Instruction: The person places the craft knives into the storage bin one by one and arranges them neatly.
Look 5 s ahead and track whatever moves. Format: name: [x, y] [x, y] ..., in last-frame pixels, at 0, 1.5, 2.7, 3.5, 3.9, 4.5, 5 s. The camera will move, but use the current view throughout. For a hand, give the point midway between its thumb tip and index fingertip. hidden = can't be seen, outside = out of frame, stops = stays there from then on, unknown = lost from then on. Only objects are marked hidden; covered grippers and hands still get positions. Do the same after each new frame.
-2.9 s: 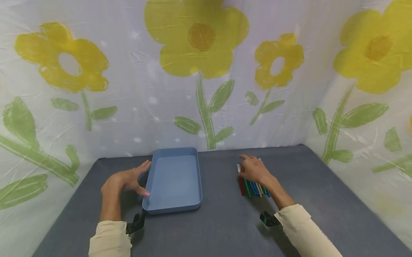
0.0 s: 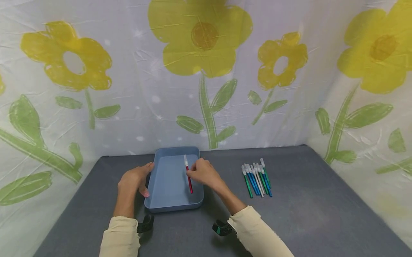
red craft knife: [189, 174] [154, 192] stops
right hand: [190, 174] [154, 191] [186, 171] [238, 171] [244, 178] [244, 181] [242, 181]

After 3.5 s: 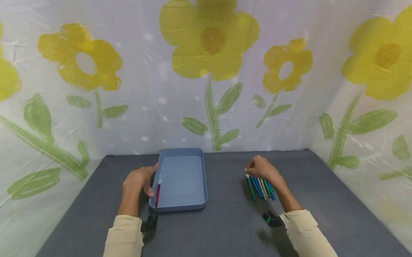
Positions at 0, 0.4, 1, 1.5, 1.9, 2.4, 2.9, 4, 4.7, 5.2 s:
green craft knife: [250, 184] [250, 184] [250, 184] [249, 185] [249, 184] [246, 180] [228, 175] [173, 189] [162, 190] [161, 190]
right hand: [242, 173] [247, 181] [247, 183] [245, 184] [246, 183] [245, 177] [229, 173] [173, 183] [161, 188] [160, 189]

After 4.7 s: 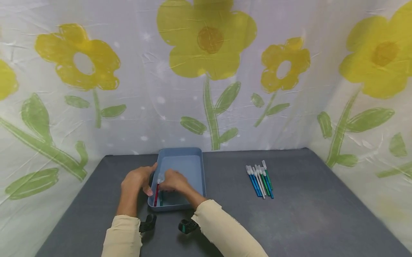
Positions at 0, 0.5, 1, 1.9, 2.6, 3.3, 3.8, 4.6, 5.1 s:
blue craft knife: [253, 181] [253, 181] [253, 181] [253, 181] [253, 181] [253, 181] [251, 181] [250, 178] [236, 175]
right hand: [160, 188] [159, 188] [168, 183] [204, 171] [247, 174] [251, 176] [248, 177] [246, 176] [236, 176]

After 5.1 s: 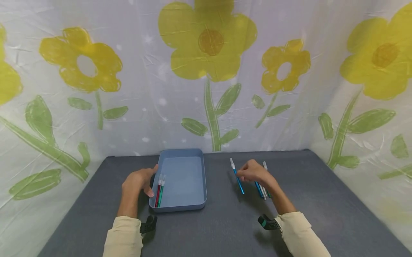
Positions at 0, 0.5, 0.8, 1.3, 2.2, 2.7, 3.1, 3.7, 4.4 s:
blue craft knife: [237, 176] [216, 177] [195, 181] [174, 190] [164, 191] stops
right hand: [237, 177] [215, 178] [194, 182] [172, 190] [163, 192] [163, 193] [169, 186] [189, 178] [239, 176]

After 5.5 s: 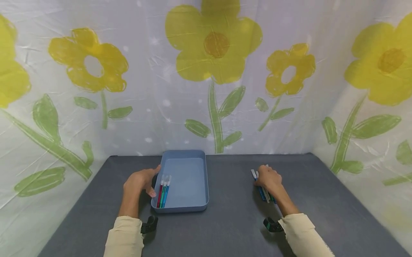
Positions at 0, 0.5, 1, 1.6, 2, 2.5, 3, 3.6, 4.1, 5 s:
blue craft knife: [257, 185] [257, 184] [247, 180] [225, 175] [211, 177] [194, 181] [179, 188] [173, 192] [170, 191] [169, 191]
right hand: [253, 182] [255, 180] [246, 178] [226, 174] [212, 176] [195, 181] [180, 188] [175, 190] [170, 191] [170, 196]

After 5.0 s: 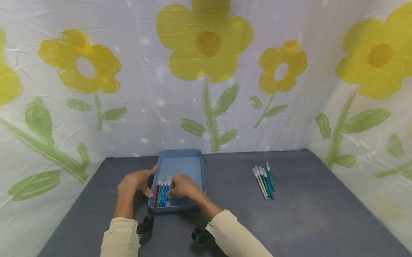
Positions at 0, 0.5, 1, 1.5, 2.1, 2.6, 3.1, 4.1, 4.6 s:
silver craft knife: [259, 183] [259, 183] [259, 183] [259, 183] [259, 183] [257, 184] [253, 181] [220, 178] [210, 178]
right hand: [166, 195] [184, 185] [212, 181] [249, 179] [254, 183] [254, 183] [251, 180] [222, 177] [210, 178]

